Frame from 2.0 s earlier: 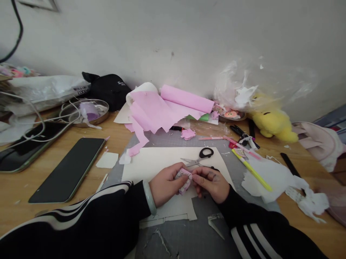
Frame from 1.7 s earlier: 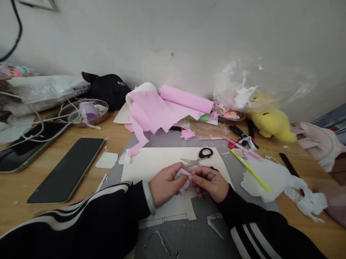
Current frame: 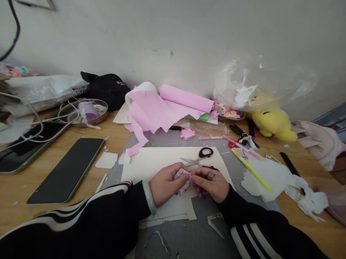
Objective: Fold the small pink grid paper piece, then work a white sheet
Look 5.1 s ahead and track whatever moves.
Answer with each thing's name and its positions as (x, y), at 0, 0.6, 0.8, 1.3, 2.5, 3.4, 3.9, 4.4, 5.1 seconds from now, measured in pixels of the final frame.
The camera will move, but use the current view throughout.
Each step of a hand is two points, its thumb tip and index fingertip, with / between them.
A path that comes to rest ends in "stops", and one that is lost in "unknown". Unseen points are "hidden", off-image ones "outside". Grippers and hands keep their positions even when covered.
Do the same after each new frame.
left hand: (191, 175)/(188, 178) (191, 175)/(188, 178) (191, 175)/(188, 179) (188, 168)/(185, 179) (190, 172)/(188, 176) (190, 172)/(187, 175) (191, 175)/(190, 176) (190, 174)/(188, 175) (189, 171)/(188, 173)

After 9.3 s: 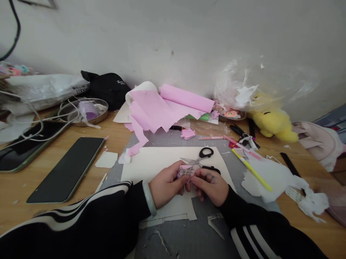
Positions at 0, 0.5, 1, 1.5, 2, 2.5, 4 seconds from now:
left hand: (191, 175)/(191, 176) (187, 168)/(187, 172) (191, 173)/(190, 175) (190, 173)/(189, 177) (191, 173)/(190, 177) (192, 177)/(191, 182) (190, 174)/(189, 178)

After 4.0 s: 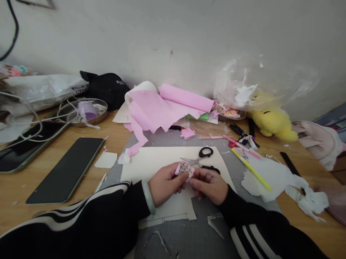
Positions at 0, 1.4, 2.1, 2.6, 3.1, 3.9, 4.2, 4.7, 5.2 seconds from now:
left hand: (189, 174)/(188, 178) (190, 175)/(188, 180) (190, 175)/(188, 180) (191, 175)/(189, 180) (190, 175)/(189, 180) (190, 175)/(189, 179) (190, 175)/(189, 180) (191, 176)/(191, 181) (195, 186)/(196, 180)
right hand: (189, 180)/(191, 181) (190, 178)/(191, 180) (189, 178)/(190, 180) (189, 178)/(190, 180) (189, 178)/(191, 180) (190, 178)/(191, 181) (190, 178)/(191, 180) (191, 174)/(191, 179) (194, 171)/(195, 178)

